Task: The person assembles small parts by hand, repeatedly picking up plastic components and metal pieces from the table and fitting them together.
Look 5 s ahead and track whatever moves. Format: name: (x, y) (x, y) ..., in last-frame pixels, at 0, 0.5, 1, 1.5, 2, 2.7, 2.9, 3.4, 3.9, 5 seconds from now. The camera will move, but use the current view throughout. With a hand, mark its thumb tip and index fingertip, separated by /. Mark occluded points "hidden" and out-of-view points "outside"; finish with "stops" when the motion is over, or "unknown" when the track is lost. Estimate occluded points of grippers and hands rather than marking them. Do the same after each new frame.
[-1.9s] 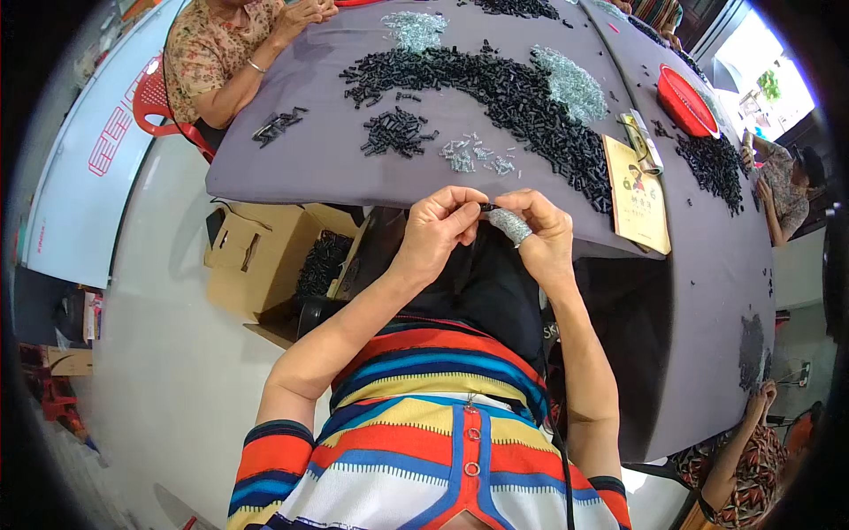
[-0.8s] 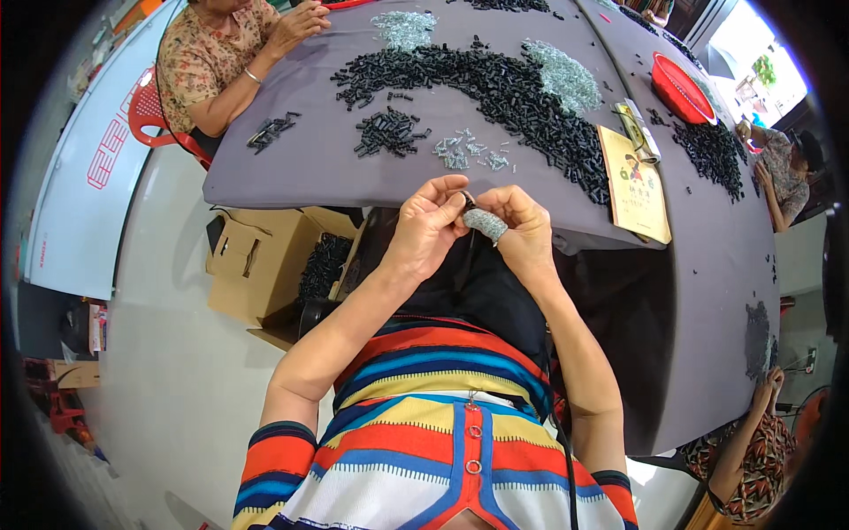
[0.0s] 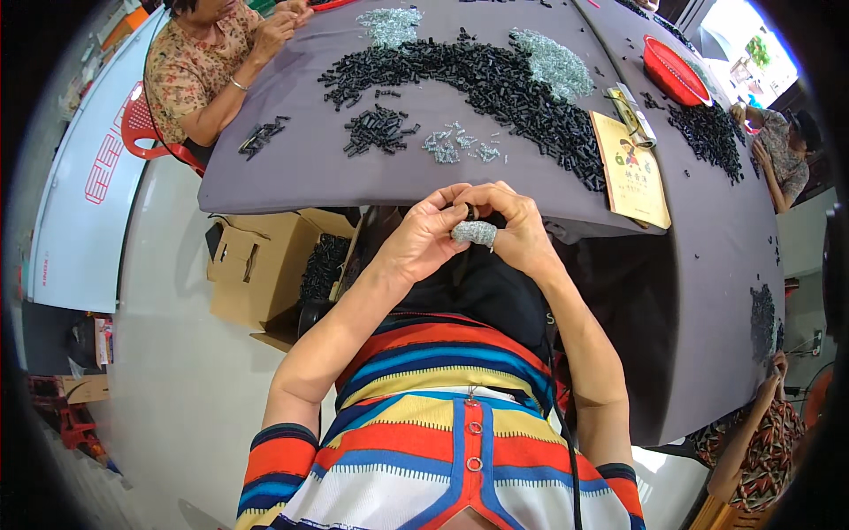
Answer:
small black plastic assembly: (472, 212) (472, 211) (347, 175) hidden hidden hidden hidden hidden hidden hidden
small black plastic socket: hidden hidden hidden hidden hidden hidden hidden (379, 128) (402, 142) (451, 202)
left hand: (459, 202)/(471, 186) (458, 202)/(473, 190) (340, 158)/(352, 153) (315, 247)/(314, 237) (337, 186)/(338, 187) (380, 128)/(375, 126) (378, 129)/(375, 125) (379, 126)/(375, 122) (404, 147)/(405, 138) (443, 191)/(443, 192)
right hand: (464, 227)/(463, 207) (460, 226)/(464, 206) (525, 168)/(516, 153) (522, 166)/(520, 155) (532, 173)/(528, 165) (526, 178)/(523, 168) (527, 176)/(524, 166) (527, 180)/(523, 167) (519, 177)/(518, 167) (475, 215)/(465, 193)

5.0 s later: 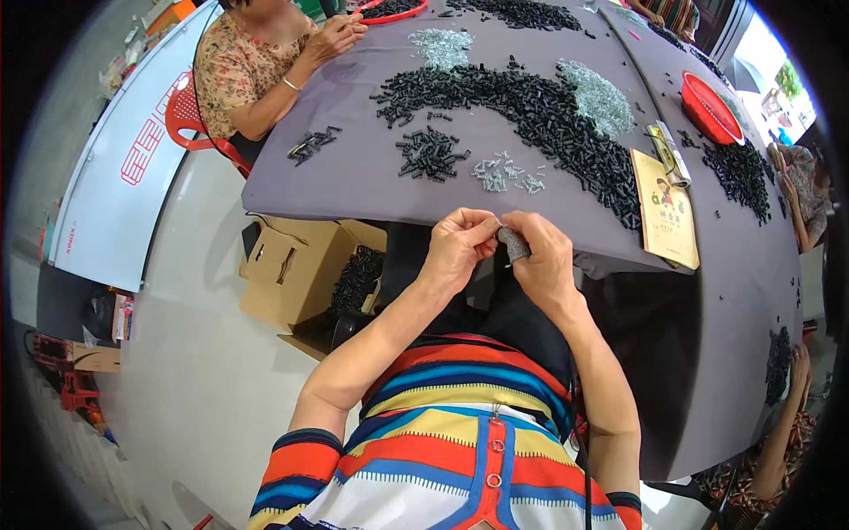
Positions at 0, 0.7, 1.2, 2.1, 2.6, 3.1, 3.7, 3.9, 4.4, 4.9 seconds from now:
small black plastic socket: (496, 228) (464, 211) (466, 212) (487, 233) (493, 230) (494, 235) (492, 236) (493, 235) (501, 253) (503, 252)
small black plastic tube: hidden hidden (469, 151) (493, 233) (497, 236) (498, 240) (495, 242) (497, 244) (503, 257) hidden
left hand: (489, 217)/(489, 217) (453, 202)/(455, 202) (455, 204)/(455, 205) (477, 223)/(478, 223) (479, 227)/(482, 217) (483, 231)/(485, 220) (484, 230)/(484, 223) (482, 227)/(481, 209) (491, 246)/(494, 226) (489, 244)/(494, 227)
right hand: (518, 243)/(511, 221) (492, 180)/(489, 173) (486, 150)/(472, 145) (511, 246)/(503, 232) (510, 250)/(509, 236) (517, 250)/(510, 237) (511, 253)/(504, 238) (494, 256)/(502, 226) (489, 268)/(495, 246) (488, 260)/(498, 249)

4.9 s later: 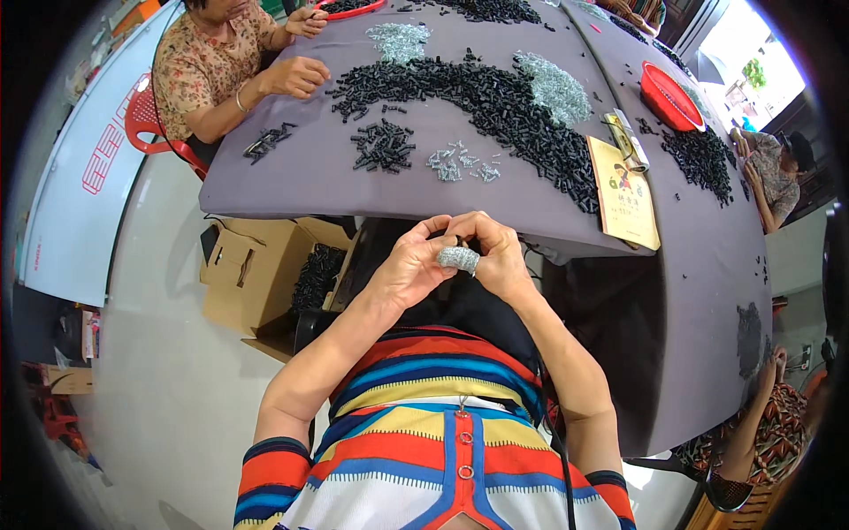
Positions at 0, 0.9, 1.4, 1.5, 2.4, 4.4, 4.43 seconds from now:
small black plastic socket: (460, 242) (410, 225) hidden hidden hidden hidden hidden
left hand: (446, 234)/(451, 218) (413, 206)/(417, 203) (380, 187)/(388, 180) (392, 171)/(393, 168) (395, 159)/(393, 157) (319, 241)/(318, 239) (323, 240)/(322, 237)
right hand: (446, 251)/(455, 239) (520, 212)/(512, 196) (514, 208)/(511, 198) (513, 208)/(511, 199) (512, 208)/(511, 200) (512, 151)/(499, 143) (511, 151)/(498, 144)

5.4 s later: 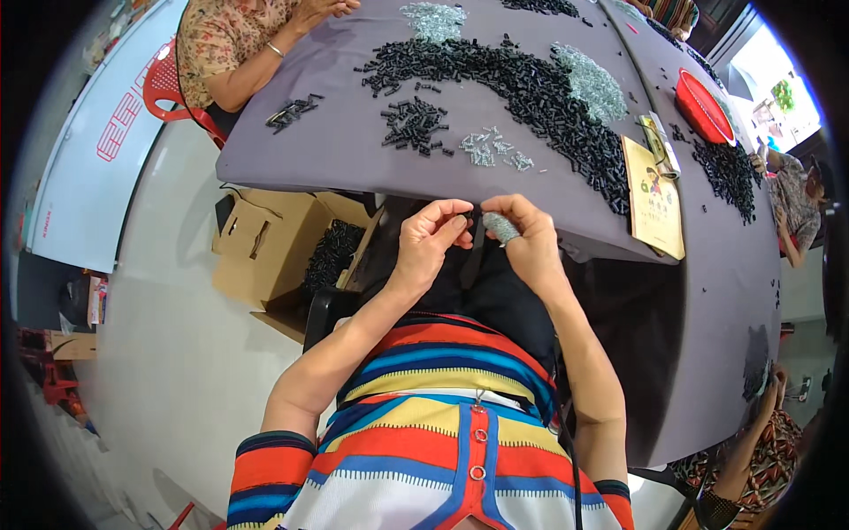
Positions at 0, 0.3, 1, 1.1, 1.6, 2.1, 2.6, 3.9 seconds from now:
small black plastic socket: (468, 216) (474, 225) (470, 225) (469, 215) (442, 185) (466, 210) (471, 217) (475, 223)
small black plastic tube: (447, 152) (447, 152) (447, 152) (447, 152) (449, 148) (480, 214) (475, 224) (477, 231)
left hand: (461, 217)/(468, 206) (468, 225)/(477, 216) (467, 219)/(478, 214) (461, 211)/(471, 204) (434, 185)/(439, 179) (457, 208)/(464, 203) (462, 213)/(472, 208) (468, 221)/(473, 212)
right hand: (496, 223)/(486, 209) (500, 240)/(485, 217) (482, 226)/(485, 225) (483, 216)/(484, 212) (471, 155)/(461, 145) (502, 227)/(492, 210) (498, 240)/(488, 219) (485, 247)/(476, 234)

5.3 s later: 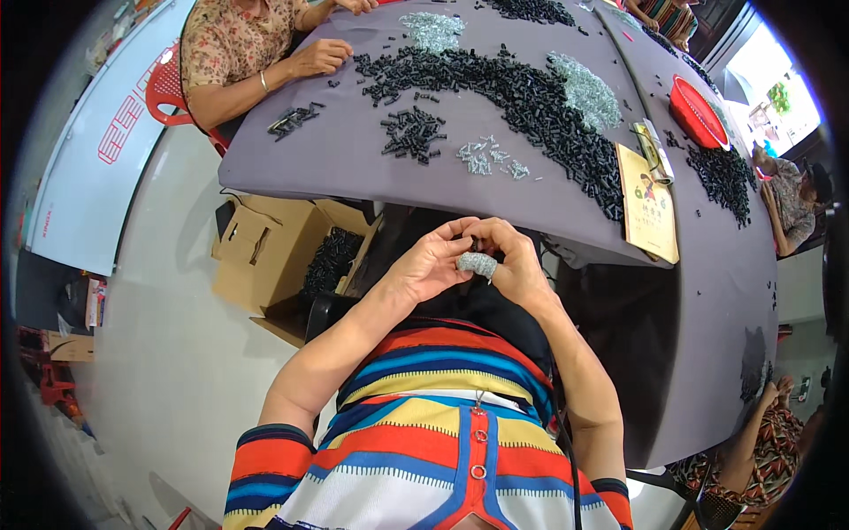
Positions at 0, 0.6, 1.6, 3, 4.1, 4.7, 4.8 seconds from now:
small black plastic socket: hidden hidden hidden (426, 142) (456, 206) (465, 220) (464, 218)
left hand: (467, 236)/(480, 223) (467, 237)/(485, 222) (443, 208)/(449, 215) (424, 144)/(425, 140) (447, 202)/(451, 193) (459, 215)/(462, 212) (458, 217)/(461, 213)
right hand: (468, 259)/(470, 235) (475, 253)/(472, 232) (554, 188)/(551, 177) (551, 191)/(550, 174) (488, 226)/(479, 203) (486, 229)/(475, 214) (482, 230)/(474, 216)

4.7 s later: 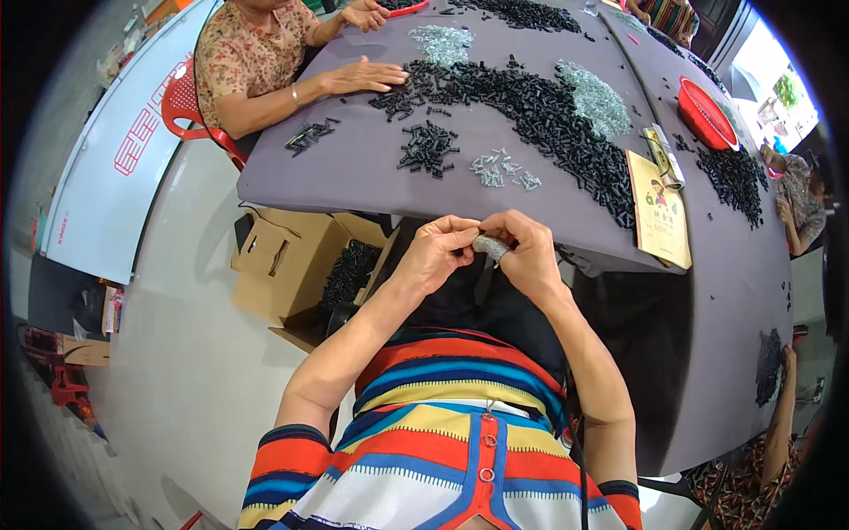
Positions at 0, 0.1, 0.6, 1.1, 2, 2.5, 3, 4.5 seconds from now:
small black plastic socket: (478, 233) (477, 231) (459, 215) (436, 197) (475, 222) (481, 224) (485, 231) (487, 230)
small black plastic tube: hidden hidden (445, 168) (444, 167) (482, 225) (484, 228) stops
left hand: (472, 228)/(475, 225) (471, 230)/(474, 227) (451, 213)/(456, 206) (427, 194)/(429, 191) (464, 215)/(466, 209) (473, 221)/(477, 212) (479, 227)/(482, 222) (476, 222)/(477, 213)
right hand: (498, 242)/(487, 227) (494, 243)/(486, 229) (542, 211)/(536, 199) (471, 179)/(458, 167) (496, 238)/(493, 221) (500, 242)/(497, 227) (505, 253)/(494, 235) (495, 241)/(499, 233)

